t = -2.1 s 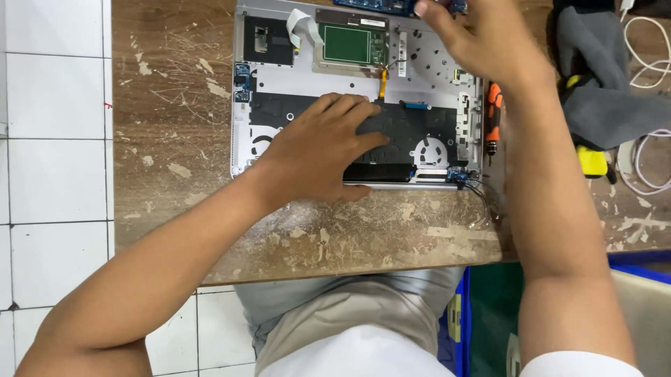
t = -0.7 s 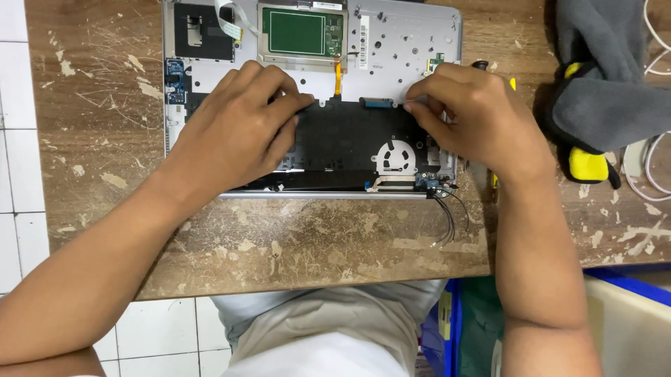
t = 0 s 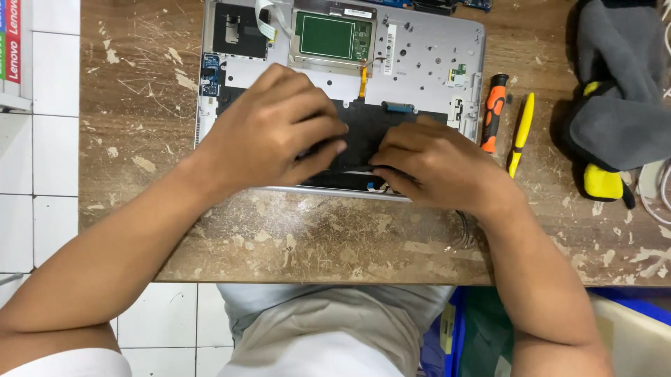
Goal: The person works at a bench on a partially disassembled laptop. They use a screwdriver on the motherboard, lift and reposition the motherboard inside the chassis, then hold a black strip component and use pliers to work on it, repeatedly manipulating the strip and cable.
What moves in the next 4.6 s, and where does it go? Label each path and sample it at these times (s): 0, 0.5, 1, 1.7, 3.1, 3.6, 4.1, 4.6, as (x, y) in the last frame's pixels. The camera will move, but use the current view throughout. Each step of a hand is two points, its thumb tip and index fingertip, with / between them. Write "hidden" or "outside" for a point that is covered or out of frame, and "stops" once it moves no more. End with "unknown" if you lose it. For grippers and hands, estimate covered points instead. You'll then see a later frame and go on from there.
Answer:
silver laptop chassis: (341, 101) (341, 96) (346, 58) (349, 35) stops
black plastic strip: (327, 180) (331, 177) (339, 140) (339, 136) (334, 165) (325, 168) (330, 169) (358, 167)
yellow toothbrush: (519, 145) (519, 145) (519, 145) (519, 145) (519, 145) (519, 145) (542, 156) (641, 123)
left hand: (347, 141)/(332, 132) (342, 193)/(371, 149) (344, 158)/(350, 117) (338, 142)/(350, 102) (351, 154)/(359, 155) (346, 156)/(360, 148) (373, 151)/(372, 151) (396, 147)/(411, 126)
right hand: (376, 172)/(375, 162) (395, 165)/(404, 171) (394, 156)/(408, 164) (394, 159)/(396, 154) (400, 137)/(398, 113) (509, 83)/(518, 89) (511, 130)/(512, 114) (541, 75)/(506, 71)

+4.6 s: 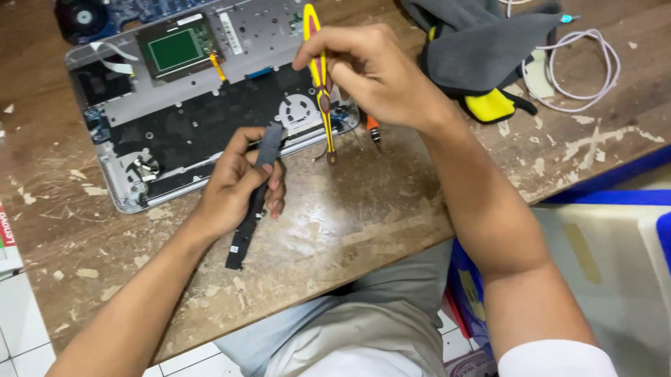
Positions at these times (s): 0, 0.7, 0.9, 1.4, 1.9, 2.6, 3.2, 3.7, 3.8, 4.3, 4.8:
black plastic strip: (256, 196) (245, 200) (244, 199) (238, 202) stops
yellow toothbrush: (321, 84) (243, 89) (249, 89) (252, 104) (253, 107) (254, 100) (252, 111) (252, 118) (254, 116) (236, 125) (237, 140)
left hand: (273, 165)/(275, 142) (262, 162)/(284, 151) (262, 163)/(284, 153) (264, 168)/(286, 160) (266, 170)/(287, 163) (267, 171)/(280, 163) (268, 169)/(282, 159) (274, 176)/(282, 164) (274, 176)/(281, 163) (277, 180)/(282, 162) (279, 186)/(285, 163)
right hand: (331, 57)/(300, 68) (310, 70)/(334, 79) (307, 59)/(340, 75) (282, 84)/(319, 86) (288, 87)/(318, 98) (283, 71)/(314, 84) (291, 74)/(315, 79) (284, 91)/(310, 90) (292, 81)/(321, 83) (276, 85)/(309, 88) (271, 110)/(294, 108)

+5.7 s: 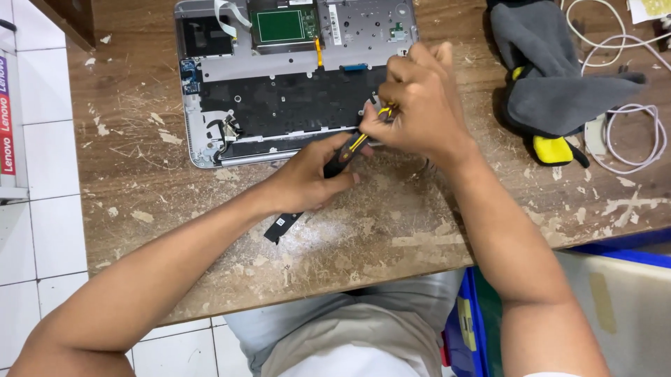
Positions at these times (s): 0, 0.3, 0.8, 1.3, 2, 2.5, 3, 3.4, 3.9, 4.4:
yellow toothbrush: (375, 121) (370, 128) (374, 124) (365, 134) (365, 134) (372, 129) (370, 133) (367, 121) (371, 121) (386, 109)
left hand: (359, 179)/(370, 157) (358, 182)/(370, 158) (360, 181)/(369, 159) (363, 186)/(369, 159) (366, 187)/(369, 165) (365, 185)/(369, 163) (367, 186)/(371, 164) (359, 170)/(368, 143) (358, 170)/(367, 144) (359, 168)/(364, 150)
right hand: (368, 104)/(387, 104) (359, 113)/(378, 114) (367, 105)/(389, 103) (355, 116)/(377, 115) (356, 116)/(379, 118) (362, 114)/(384, 113) (357, 117)/(381, 118) (355, 101)/(383, 104) (358, 102)/(385, 101) (374, 89)/(403, 95)

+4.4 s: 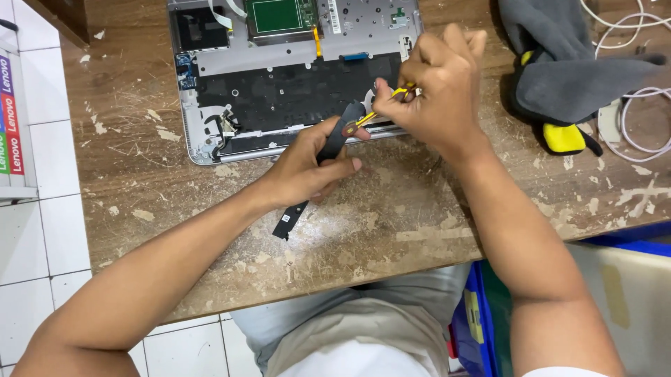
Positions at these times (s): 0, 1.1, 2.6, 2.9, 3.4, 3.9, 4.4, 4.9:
yellow toothbrush: (388, 101) (398, 109) (395, 109) (382, 118) (381, 114) (392, 107) stops
left hand: (361, 163)/(366, 144) (367, 181)/(374, 167) (368, 178)/(373, 159) (366, 177)/(371, 159) (367, 177)/(372, 158) (367, 178)/(371, 161) (368, 179)/(372, 162) (366, 173)/(371, 154)
right hand: (375, 80)/(405, 85) (386, 90)/(415, 93) (379, 91)/(408, 91) (365, 105)/(395, 103) (367, 97)/(393, 100) (377, 88)/(402, 90) (375, 91)/(399, 93) (377, 87)/(402, 89)

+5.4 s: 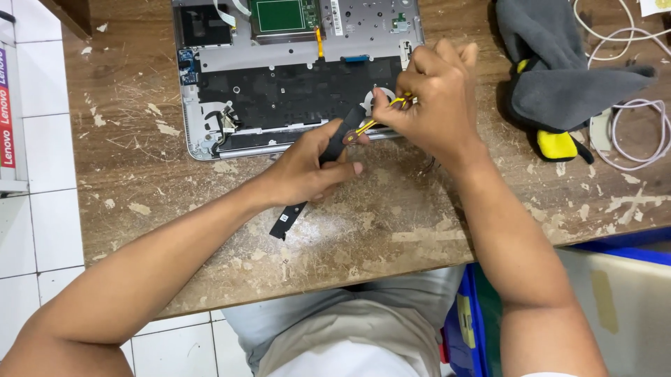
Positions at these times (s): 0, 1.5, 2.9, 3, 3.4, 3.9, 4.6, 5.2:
yellow toothbrush: (386, 111) (377, 115) (386, 109) (382, 112) (368, 125) (377, 121) (382, 110) (372, 118)
left hand: (362, 170)/(369, 145) (311, 107)/(355, 113) (337, 124)/(361, 133) (337, 122)/(362, 125) (334, 140)/(362, 114) (337, 138)/(366, 120) (332, 117)/(353, 123) (323, 102)/(327, 136)
right hand: (374, 89)/(400, 93) (372, 100)/(395, 118) (378, 88)/(402, 117) (373, 93)/(400, 117) (359, 104)/(386, 128) (365, 99)/(396, 122) (369, 88)/(400, 113) (358, 97)/(387, 119)

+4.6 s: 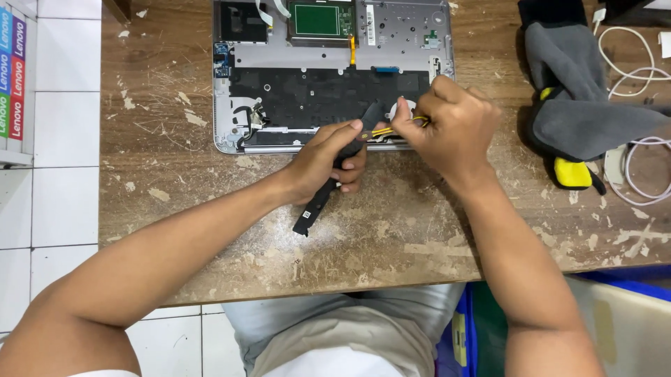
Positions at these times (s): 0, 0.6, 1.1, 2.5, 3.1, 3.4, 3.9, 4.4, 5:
yellow toothbrush: (409, 123) (398, 130) (411, 122) (398, 129) (400, 132) (395, 135) (384, 145) (384, 147) (403, 130)
left hand: (361, 125)/(380, 132) (358, 110)/(357, 142) (361, 118)/(380, 147) (356, 117)/(393, 115) (353, 108)/(364, 147) (354, 109)/(366, 148) (352, 116)/(380, 146) (356, 125)/(381, 144) (368, 133)/(381, 150)
right hand: (399, 101)/(426, 127) (388, 108)/(412, 132) (410, 91)/(425, 119) (390, 100)/(410, 125) (389, 112)/(414, 137) (387, 113)/(411, 139) (380, 123)/(395, 143) (377, 126)/(393, 144) (391, 107)/(416, 130)

